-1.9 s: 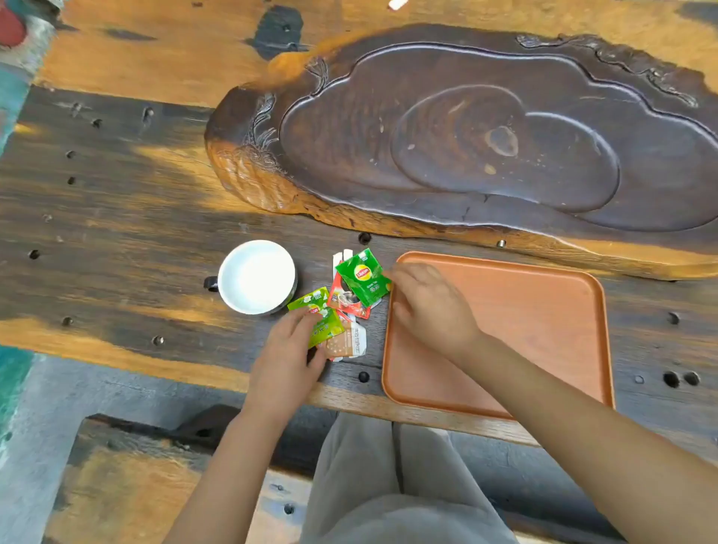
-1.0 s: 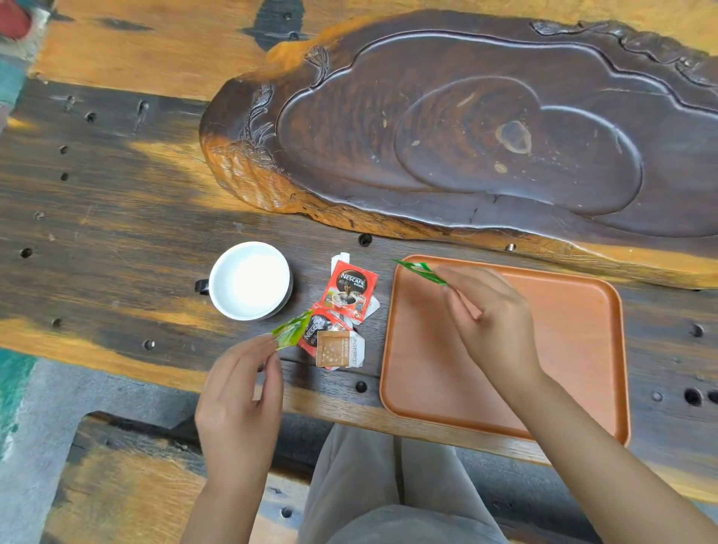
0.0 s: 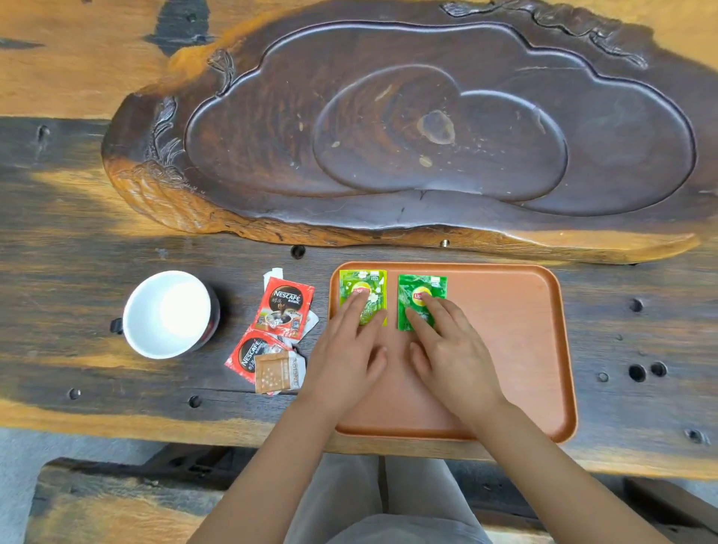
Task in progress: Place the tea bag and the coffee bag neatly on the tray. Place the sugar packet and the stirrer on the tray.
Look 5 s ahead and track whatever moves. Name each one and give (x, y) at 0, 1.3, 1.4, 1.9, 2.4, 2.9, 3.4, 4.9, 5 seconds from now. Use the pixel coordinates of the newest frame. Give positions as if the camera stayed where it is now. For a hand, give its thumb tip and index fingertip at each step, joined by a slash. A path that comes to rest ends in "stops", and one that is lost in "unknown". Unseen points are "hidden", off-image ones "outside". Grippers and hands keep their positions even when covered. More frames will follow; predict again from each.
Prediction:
red Nescafe coffee sachet: (284, 307) (279, 304) (279, 304) (308, 311) (426, 366) (428, 369) (422, 357) stops
red Nescafe coffee sachet: (254, 353) (254, 351) (253, 352) (186, 407) (361, 368) (370, 367) (371, 357) (364, 359) (364, 359)
left hand: (380, 343)/(382, 309) (247, 367)/(233, 358) (245, 367)/(230, 363) (162, 421)/(147, 413) (352, 355)/(360, 334) (369, 409)/(374, 370) (362, 392)/(372, 359) (259, 376)/(253, 375) (250, 375)/(251, 377)
right hand: (420, 346)/(415, 315) (285, 322)/(286, 290) (288, 321)/(285, 291) (324, 305)/(300, 285) (442, 367)/(417, 346) (423, 401)/(424, 364) (421, 386)/(418, 354) (290, 319)/(289, 311) (289, 321)/(284, 312)

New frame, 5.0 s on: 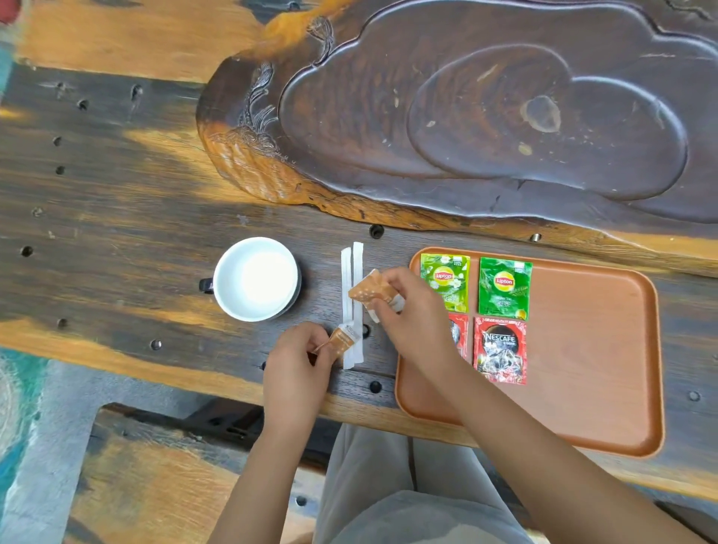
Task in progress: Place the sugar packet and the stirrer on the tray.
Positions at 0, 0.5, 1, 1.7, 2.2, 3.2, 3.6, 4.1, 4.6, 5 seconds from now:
brown and white sugar packet: (342, 340) (451, 386) (447, 401) (435, 395) (428, 395) stops
brown and white sugar packet: (375, 290) (515, 391) (491, 404) stops
white paper-wrapped stirrer: (347, 307) (347, 307) (347, 307) (347, 307) (347, 307) (338, 300) (348, 298) (552, 330) (570, 349) (578, 342)
white paper-wrapped stirrer: (358, 305) (358, 305) (358, 305) (358, 305) (358, 305) (359, 299) (393, 297) (597, 348) (609, 356) (611, 356)
left hand: (325, 347)/(330, 349) (432, 382)/(447, 384) (427, 400)/(437, 381) (442, 449)/(449, 416) (419, 406)/(415, 378) (340, 329)/(330, 325) (346, 320)/(351, 325) (546, 356)/(557, 363) (566, 373)/(563, 381) (580, 392)/(604, 331)
right hand: (371, 298)/(371, 289) (534, 404)/(512, 366) (511, 412)/(501, 388) (515, 436)/(494, 412) (496, 419)/(482, 392) (371, 307)/(367, 303) (395, 308)/(400, 313) (595, 353)/(595, 357) (624, 362)/(623, 359) (615, 387)/(626, 333)

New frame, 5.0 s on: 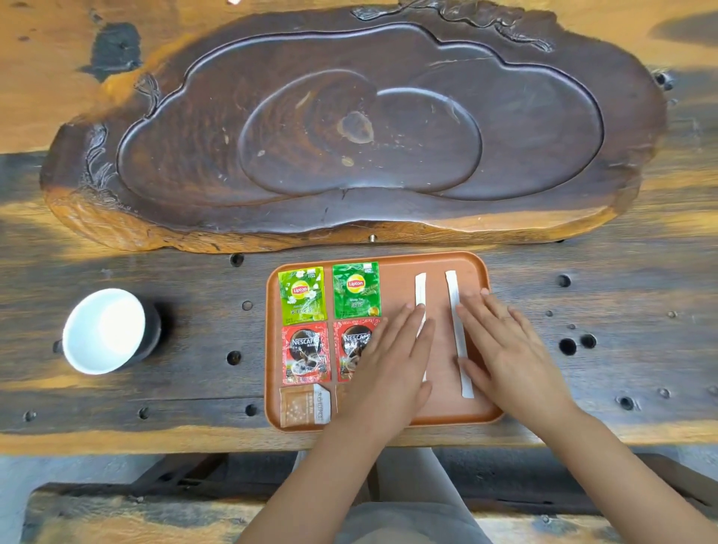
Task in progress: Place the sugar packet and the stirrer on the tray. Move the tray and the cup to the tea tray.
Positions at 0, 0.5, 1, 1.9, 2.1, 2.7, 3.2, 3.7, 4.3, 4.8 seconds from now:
white paper-wrapped stirrer: (422, 328) (414, 330) (414, 330) (378, 114) stops
white paper-wrapped stirrer: (459, 333) (447, 337) (448, 335) (411, 114) stops
orange-brown plastic tray: (381, 340) (381, 340) (381, 340) (385, 342) (383, 348) (347, 187) (346, 110) (348, 119) stops
left hand: (427, 373)/(434, 313) (424, 376)/(422, 312) (423, 379)/(424, 317) (266, 368)/(277, 353) (251, 377)/(270, 356) (192, 227)/(209, 197) (226, 134)/(241, 114) (233, 139)/(247, 122) (204, 159)/(215, 151) (102, 322)/(107, 306)
right hand: (464, 362)/(463, 310) (445, 372)/(445, 318) (447, 370)/(444, 317) (508, 346)/(491, 314) (514, 353)/(496, 317) (499, 184)/(475, 153) (468, 102)/(453, 82) (469, 115)/(452, 96) (445, 139)/(442, 127) (307, 302)/(299, 276)

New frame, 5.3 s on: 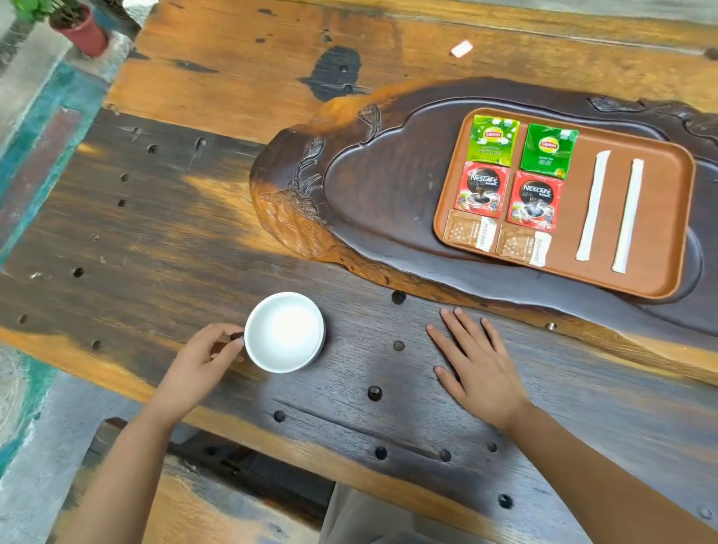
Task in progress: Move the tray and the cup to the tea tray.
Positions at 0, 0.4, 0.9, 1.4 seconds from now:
dark cup with white interior: (285, 332) (298, 304) (391, 161) (409, 149)
left hand: (241, 339)/(253, 338) (254, 313)/(260, 327) (346, 157)/(349, 161) (369, 141)/(371, 144)

